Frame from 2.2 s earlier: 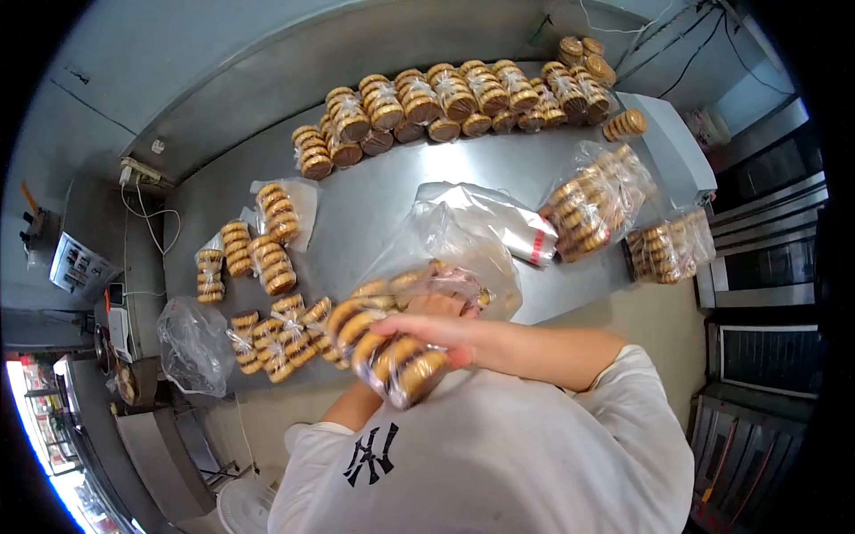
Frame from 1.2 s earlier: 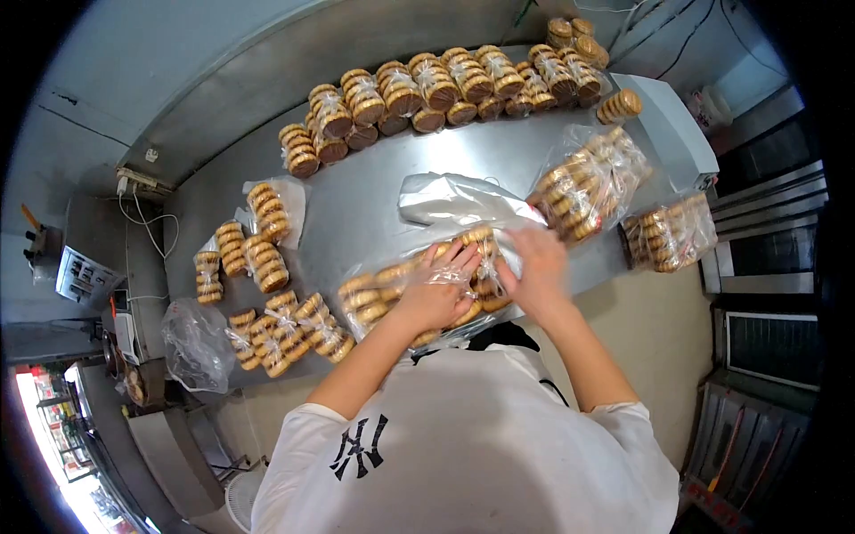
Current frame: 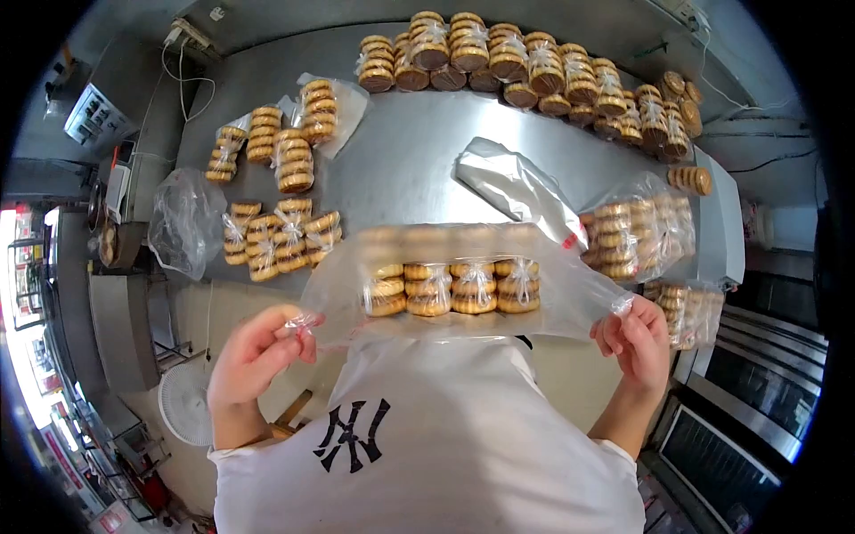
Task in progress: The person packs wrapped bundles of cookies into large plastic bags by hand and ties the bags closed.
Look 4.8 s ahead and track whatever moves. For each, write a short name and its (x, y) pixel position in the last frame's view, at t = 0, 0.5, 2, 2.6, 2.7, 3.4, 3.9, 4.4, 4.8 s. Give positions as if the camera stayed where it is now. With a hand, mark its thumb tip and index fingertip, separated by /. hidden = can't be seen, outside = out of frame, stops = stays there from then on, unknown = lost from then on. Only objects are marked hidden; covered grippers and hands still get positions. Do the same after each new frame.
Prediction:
large clear plastic bag of cookie bundles: (452, 278) (446, 265) (445, 265) (445, 263) (443, 262) (448, 261) (445, 257) (453, 262) (452, 261)
left hand: (297, 340)/(317, 319) (483, 312)/(497, 281) (444, 304)/(458, 282) (450, 290)/(453, 266) (452, 281)/(451, 256) (403, 287)/(404, 281) (418, 285)/(416, 284) (455, 276)/(455, 266) (456, 271)/(459, 268)
right hand: (630, 323)/(612, 328) (439, 298)/(462, 291) (448, 268)/(464, 257) (462, 276)/(473, 274) (462, 278)/(471, 277) (471, 254)/(472, 263) (459, 280)/(465, 272) (460, 270)/(470, 273) (471, 289)/(481, 279)

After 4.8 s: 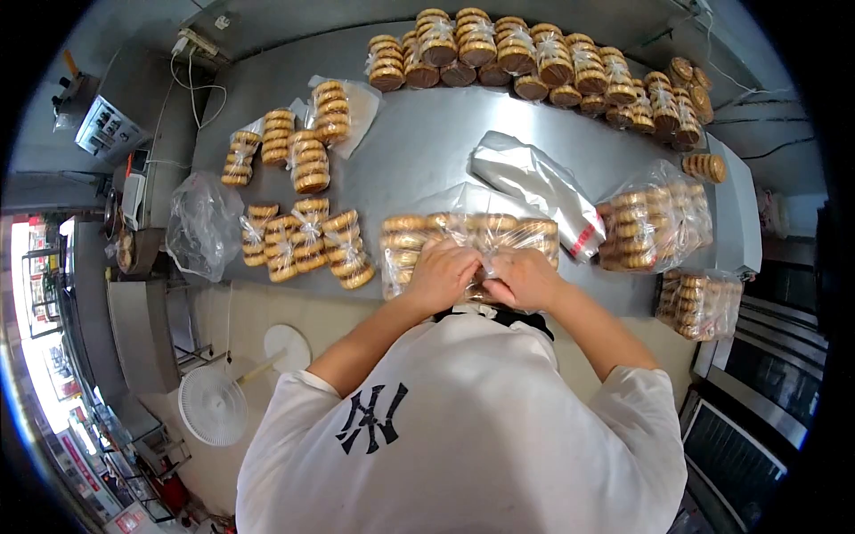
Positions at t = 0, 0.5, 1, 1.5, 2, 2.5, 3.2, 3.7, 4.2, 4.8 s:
large clear plastic bag of cookie bundles: (469, 255) (468, 255) (465, 254) (472, 249) (476, 248) (475, 241) (474, 249) (471, 249) (461, 255) (444, 259)
stack of flat plastic bags with red print: (537, 190) (537, 190) (537, 190) (537, 190) (537, 190) (537, 190) (537, 190) (537, 190) (529, 178) (560, 242)
left hand: (474, 264)/(476, 262) (479, 273)/(481, 260) (476, 275)/(474, 268) (469, 266)/(467, 257) (467, 266)/(463, 250) (466, 256)/(463, 244) (457, 259)/(453, 251) (457, 277)/(457, 271) (379, 253)/(388, 245) (392, 269)/(407, 272)
right hand: (489, 282)/(499, 271) (470, 267)/(483, 259) (493, 281)/(502, 285) (479, 267)/(479, 256) (478, 257)/(477, 247) (473, 253)/(476, 248) (473, 245)/(474, 237) (477, 247)/(475, 242) (555, 200)/(571, 184) (566, 271)/(555, 263)

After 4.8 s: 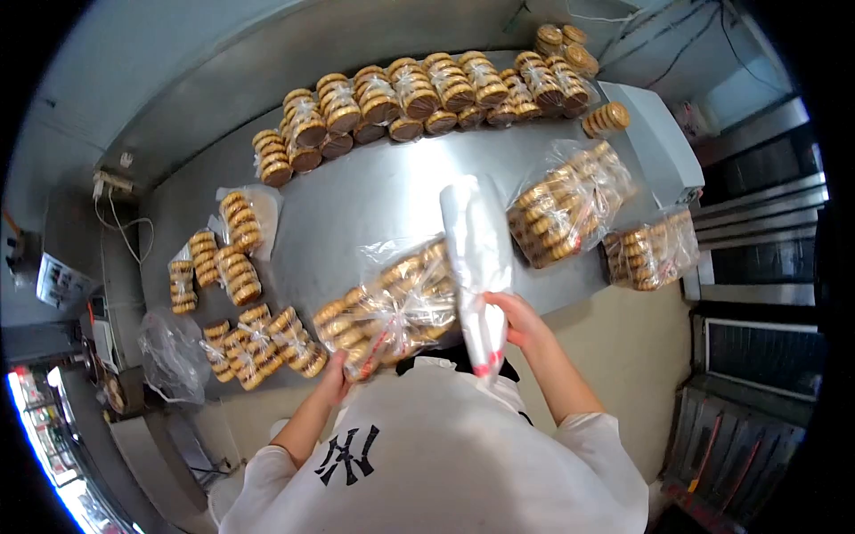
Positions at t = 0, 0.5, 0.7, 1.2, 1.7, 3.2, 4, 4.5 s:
large clear plastic bag of cookie bundles: (394, 314) (416, 241) (422, 222) (465, 175) stops
stack of flat plastic bags with red print: (477, 267) (507, 205) (510, 218) (450, 237) (355, 292) (323, 233) stops
clear plastic bag with red print: hidden hidden hidden hidden hidden (449, 293) (352, 259) (405, 238)
left hand: (340, 348)/(356, 345) (368, 300)/(356, 291) (389, 268)/(368, 251) (432, 245)/(410, 218) (367, 330)/(374, 326) (448, 370)/(452, 334) (366, 315)/(367, 301) (374, 311)/(361, 289)
right hand: (490, 294)/(479, 290) (518, 233)/(516, 226) (523, 252)/(524, 241) (483, 283)/(481, 267) (385, 305)/(374, 275) (432, 266)/(442, 244) (371, 297)/(367, 290) (385, 294)/(387, 291)

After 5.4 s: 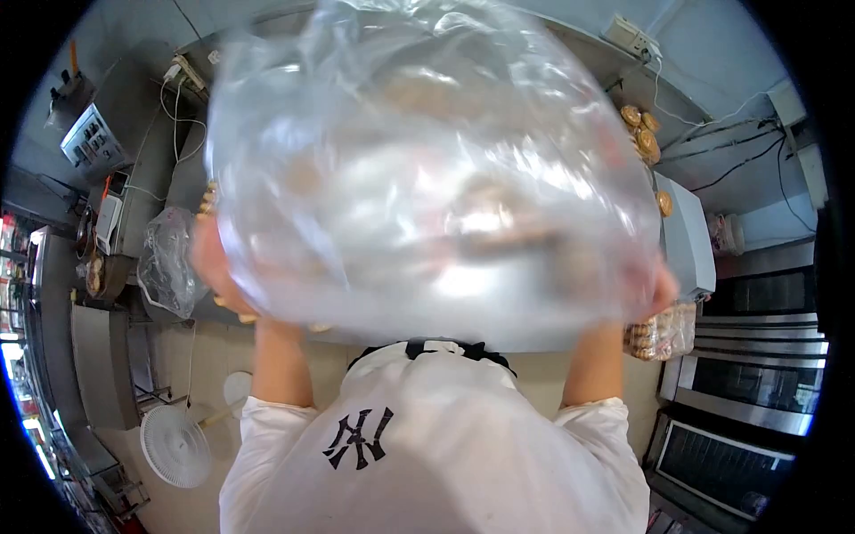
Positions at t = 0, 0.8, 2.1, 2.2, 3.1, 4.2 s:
clear plastic bag with red print: (434, 174) (387, 311) (444, 305) (436, 310) (437, 308) (434, 302)
wrapped cookie bundle: (609, 149) (609, 149) (609, 149) (609, 149) (604, 148) (483, 288)
left hand: (280, 217)/(267, 198) (333, 338)/(348, 348) (393, 308)/(392, 289) (389, 317)/(386, 299) (387, 314)/(383, 299) (396, 342)/(391, 307)
right hand: (598, 229)/(598, 227) (425, 286)/(420, 275) (602, 171)/(603, 167) (619, 151)/(626, 151) (594, 154)/(612, 140) (560, 282)/(543, 264)

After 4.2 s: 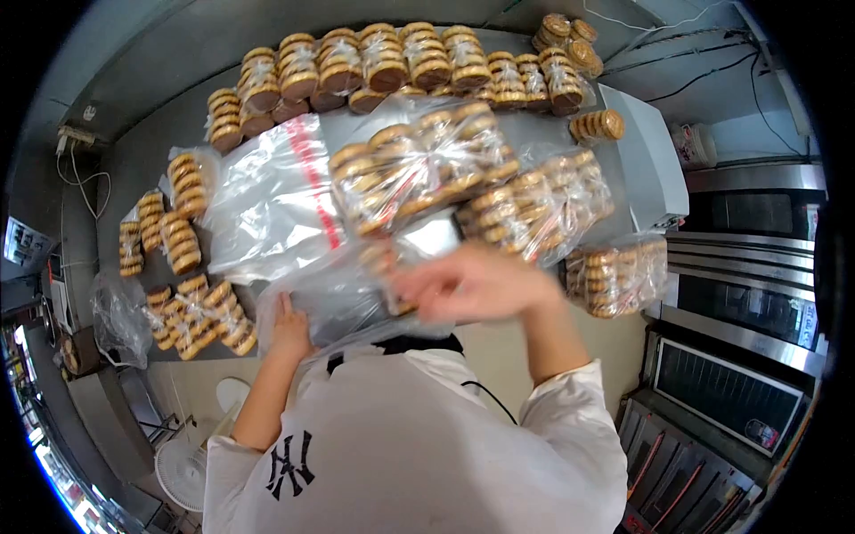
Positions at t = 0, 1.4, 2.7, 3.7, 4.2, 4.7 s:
clear plastic bag with red print: (345, 294) (344, 301) (349, 305) (343, 300) (349, 300) (349, 313)
wrapped cookie bundle: (561, 79) (323, 317) (355, 293) stops
wrapped cookie bundle: (596, 127) (596, 127) (606, 123) (320, 324) (321, 312) (321, 312)
left hand: (315, 346)/(301, 311) (320, 332)/(307, 306) (326, 344)/(299, 311) (324, 350)/(302, 306) (320, 351)/(301, 307) (328, 358)/(301, 312)
right hand: (429, 297)/(412, 267) (310, 311)/(320, 303) (603, 114)/(632, 110) (292, 327)/(306, 292) (386, 194)/(388, 174) (554, 83)/(569, 87)

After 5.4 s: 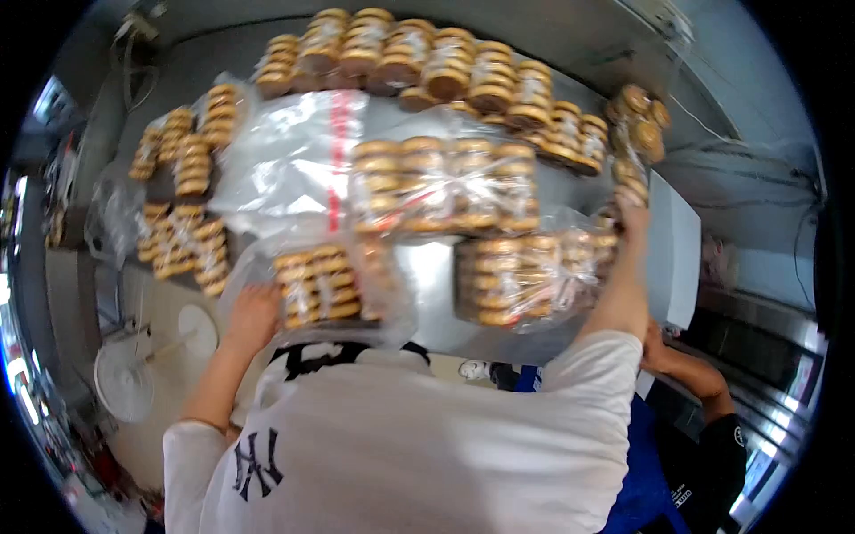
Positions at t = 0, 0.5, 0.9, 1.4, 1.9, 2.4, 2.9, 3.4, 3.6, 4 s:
clear plastic bag with red print: (321, 287) (307, 291) (278, 291) (302, 299) (222, 343) (221, 350) (239, 335) (301, 278) (301, 279) (253, 280)
wrapped cookie bundle: (378, 278) (378, 278) (378, 278) (378, 278) (354, 311) (355, 318) (361, 315) hidden hidden hidden
wrapped cookie bundle: (337, 282) (337, 282) (337, 282) (337, 282) (310, 310) (309, 317) (317, 312) hidden hidden hidden
wrapped cookie bundle: (298, 288) (298, 288) (298, 288) (298, 288) (273, 311) (269, 314) (277, 308) hidden hidden hidden
wrapped cookie bundle: (629, 176) (269, 301) (231, 310) (208, 317) (189, 339) (186, 344) (202, 324) hidden hidden hidden
wrapped cookie bundle: (590, 144) (590, 144) (590, 144) (590, 144) (590, 144) (590, 144) (590, 144) (591, 143) (594, 147) (575, 222)
left hand: (281, 324)/(277, 294) (252, 302)/(237, 282) (213, 299)/(221, 289) (193, 334)/(189, 315) (159, 349)/(157, 349) (156, 337)/(170, 324) (155, 321)/(172, 288) (130, 321)/(150, 299) (143, 317)/(152, 302) (148, 328)/(161, 277)
right hand: (619, 199)/(627, 206) (342, 264)/(350, 245) (241, 293)/(263, 276) (358, 314)/(364, 290) (380, 384)/(397, 382) (378, 385)/(392, 410) (410, 350)/(428, 376) (594, 131)/(606, 140) (584, 137)/(594, 149) (589, 202)/(576, 197)

